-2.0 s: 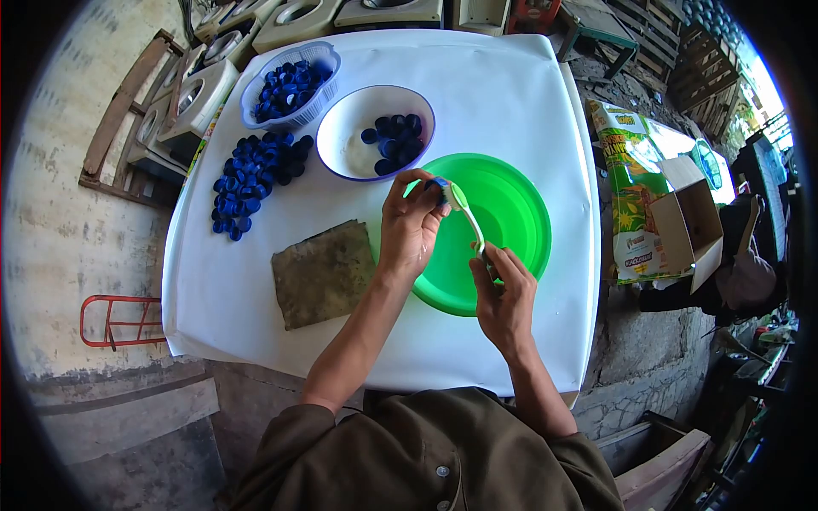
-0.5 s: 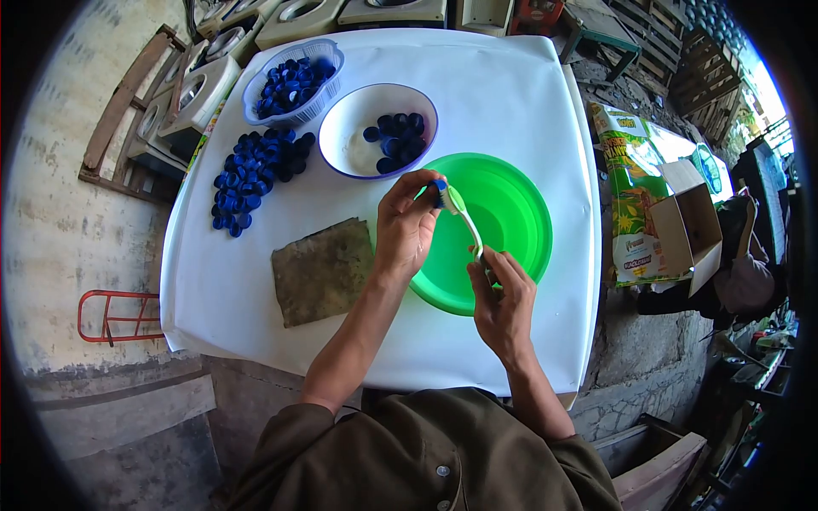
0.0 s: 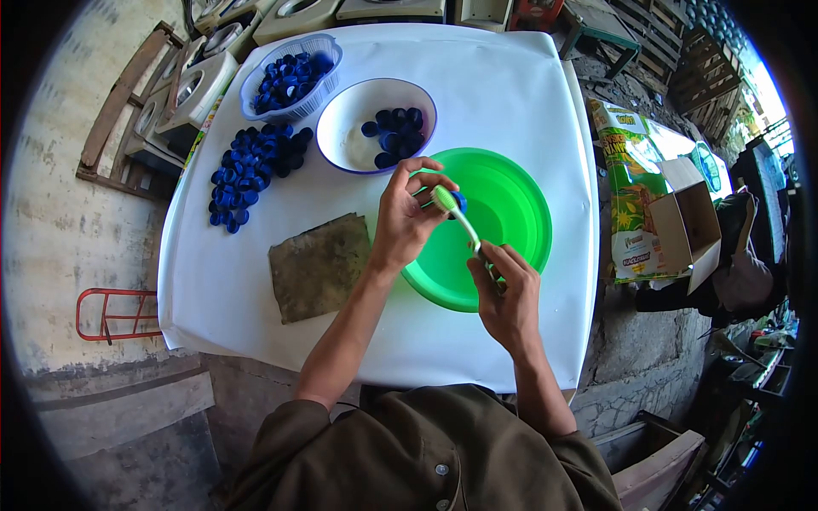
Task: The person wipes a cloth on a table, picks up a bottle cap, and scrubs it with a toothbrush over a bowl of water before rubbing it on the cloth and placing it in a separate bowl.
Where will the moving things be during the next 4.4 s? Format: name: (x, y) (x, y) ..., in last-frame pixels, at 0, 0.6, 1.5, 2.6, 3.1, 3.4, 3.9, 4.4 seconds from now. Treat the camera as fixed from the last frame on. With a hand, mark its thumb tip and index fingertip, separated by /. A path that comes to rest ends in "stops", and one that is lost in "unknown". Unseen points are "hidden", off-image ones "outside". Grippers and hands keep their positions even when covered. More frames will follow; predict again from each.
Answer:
green and white toothbrush: (470, 235) (490, 220) (487, 251) (501, 217) (521, 222) (530, 220) (526, 218) (524, 213)
blue bottle cap: (456, 202) (451, 198) (444, 192) (461, 189) (462, 185) (464, 182) (457, 210) (436, 217)
left hand: (446, 202)/(441, 167) (442, 240)/(456, 227) (432, 171)/(450, 180) (447, 177)/(453, 164) (464, 221)/(470, 202) (472, 187)/(483, 158) (467, 210)/(461, 199) (452, 220)/(444, 192)
right hand: (475, 261)/(479, 247) (493, 239)/(503, 242) (489, 264)/(500, 265) (494, 245)/(502, 235) (519, 248)/(527, 241) (526, 245)/(534, 240) (523, 246)/(529, 240) (523, 248)/(526, 239)

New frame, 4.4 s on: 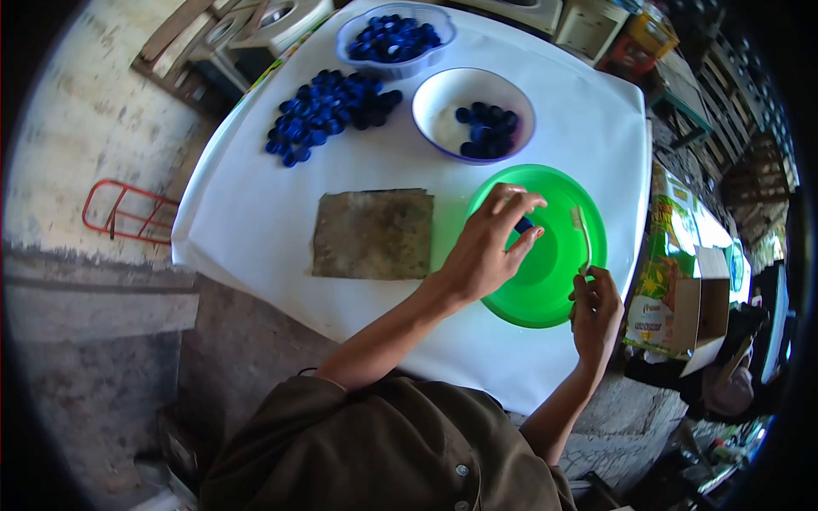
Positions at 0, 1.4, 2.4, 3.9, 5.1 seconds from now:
blue bottle cap: (523, 225) (361, 249) (367, 250) (324, 216) (377, 240)
left hand: (535, 233)/(539, 205) (371, 249)/(359, 239) (370, 253)/(367, 235) (321, 213)/(320, 206) (385, 247)/(372, 233)

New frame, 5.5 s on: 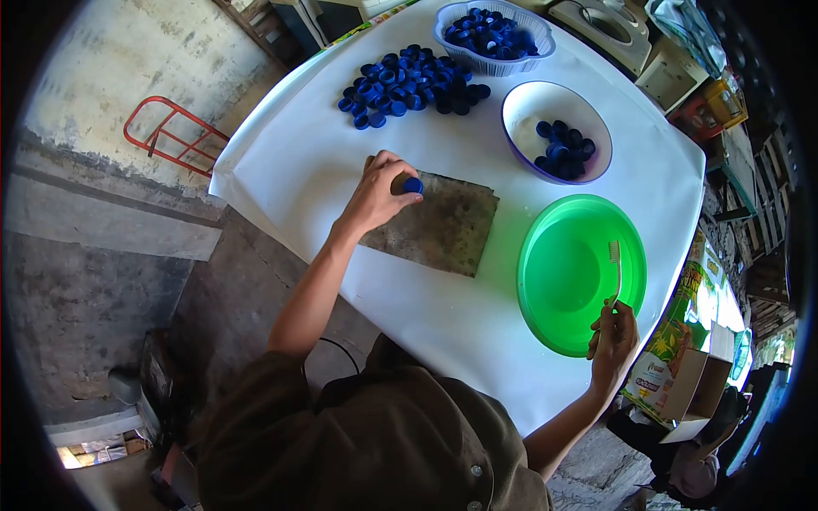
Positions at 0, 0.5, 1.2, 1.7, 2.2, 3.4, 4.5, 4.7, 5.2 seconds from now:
blue bottle cap: (413, 187) (416, 189) (422, 196) (421, 195) (421, 191) (467, 139) (377, 100) hidden hidden
left hand: (416, 199)/(412, 177) (414, 202)/(411, 179) (424, 210)/(422, 194) (432, 208)/(417, 191) (434, 207)/(419, 194) (472, 150)/(471, 130) (392, 103)/(372, 95) (393, 100)/(375, 91) (395, 103)/(380, 94)

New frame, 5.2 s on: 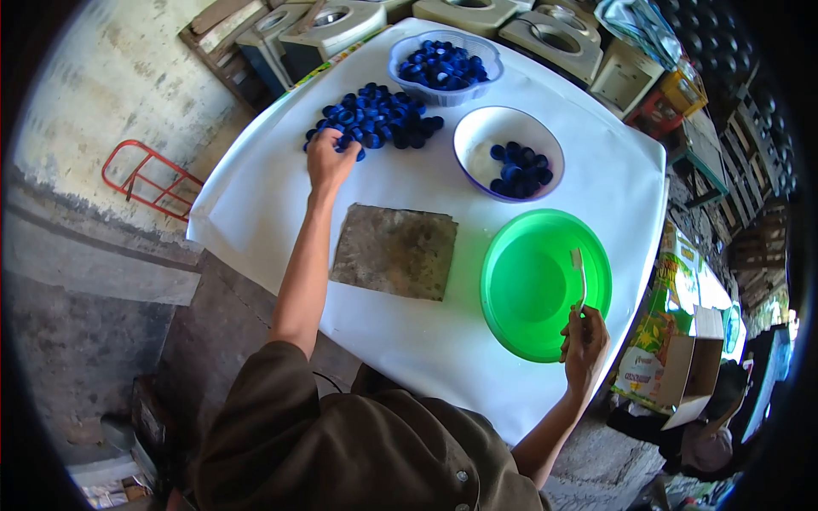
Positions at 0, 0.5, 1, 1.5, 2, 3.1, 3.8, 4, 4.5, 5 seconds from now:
green and white toothbrush: (584, 290) (584, 291) (567, 284) (558, 288) (553, 289) (585, 284) (576, 282) stops
blue bottle cap: (340, 144) (540, 283) (534, 281) (529, 278) (538, 275) (567, 234) (566, 236) (569, 236) (572, 237) (576, 237)
left hand: (355, 143)/(340, 136) (528, 290)/(544, 276) (524, 283)/(539, 271) (523, 279)/(536, 265) (527, 284)/(542, 272) (573, 219)/(574, 232) (573, 228)/(574, 233) (571, 230)/(575, 231) (567, 235)/(578, 227) (567, 241)/(578, 229)
right hand: (574, 313)/(572, 313) (572, 312)/(573, 312) (561, 296)/(565, 300) (554, 295)/(560, 296) (545, 301)/(555, 297) (572, 303)/(580, 295) (567, 304)/(573, 293) stops

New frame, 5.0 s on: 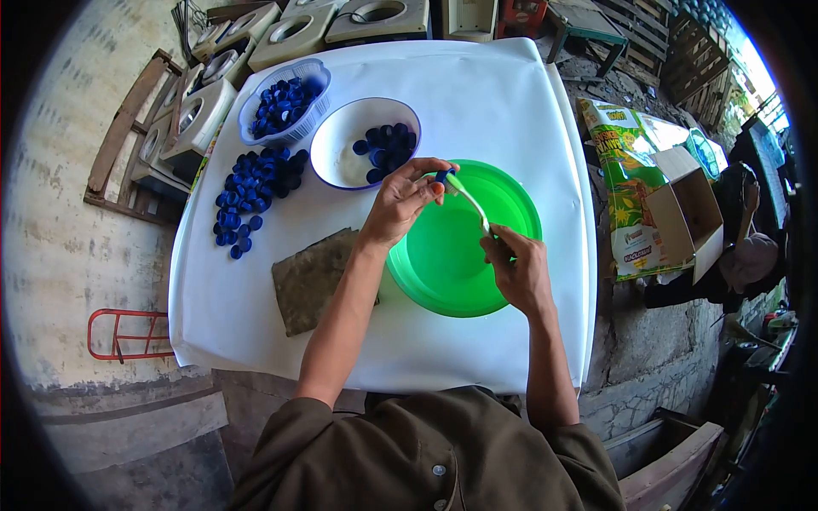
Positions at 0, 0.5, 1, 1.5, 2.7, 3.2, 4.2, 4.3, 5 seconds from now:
green and white toothbrush: (482, 216) (479, 217) (478, 219) (480, 217) (490, 218) (494, 239) (496, 221) (493, 219) (486, 219)
blue bottle cap: (445, 176) (446, 176) (444, 176) (446, 175) (450, 175) (451, 238) (439, 191) stops
left hand: (437, 187)/(444, 168) (436, 180)/(443, 166) (433, 180)/(438, 162) (436, 187)/(441, 163) (443, 188)/(447, 166) (452, 250)/(455, 228) (437, 191)/(443, 174) (438, 194)/(443, 174) (439, 197)/(440, 176)
right hand: (483, 243)/(486, 232) (482, 243)/(484, 233) (482, 246)/(484, 235) (484, 244)/(487, 234) (494, 243)/(486, 243) (505, 255)/(507, 252) (497, 252)/(501, 239) (493, 250)/(497, 236) (484, 249)/(488, 231)

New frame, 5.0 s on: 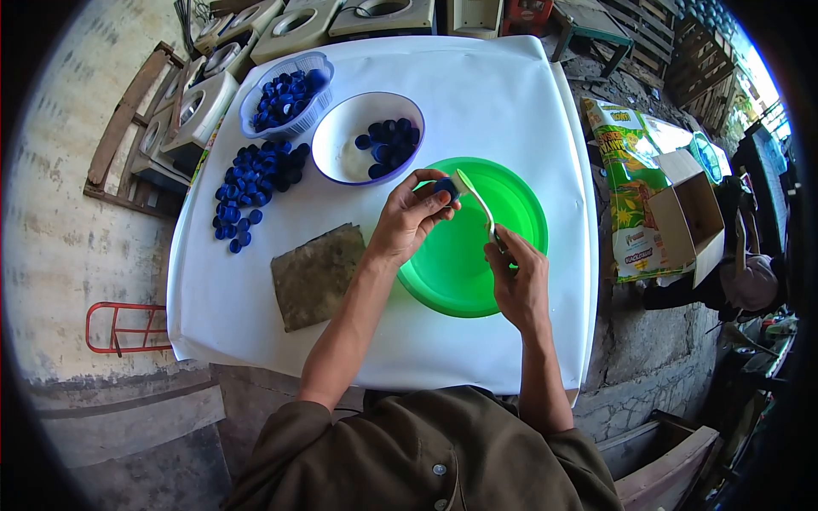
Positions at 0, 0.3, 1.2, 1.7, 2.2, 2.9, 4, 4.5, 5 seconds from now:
green and white toothbrush: (489, 217) (489, 219) (486, 221) (481, 222) (478, 228) (475, 229) (473, 228) (467, 232) (474, 226)
left hand: (442, 195)/(444, 172) (440, 194)/(445, 169) (442, 185)/(451, 198) (437, 191)/(448, 174) (428, 188)/(421, 171) (430, 190)/(432, 172) (432, 195)/(434, 177) (426, 192)/(425, 168) (434, 196)/(433, 175)
right hand: (487, 248)/(491, 229) (487, 252)/(490, 234) (484, 257)/(484, 239) (478, 259)/(481, 240) (476, 261)/(480, 244) (472, 262)/(477, 242) (473, 257)/(478, 238) (468, 263)/(473, 243) (473, 258)/(477, 241)

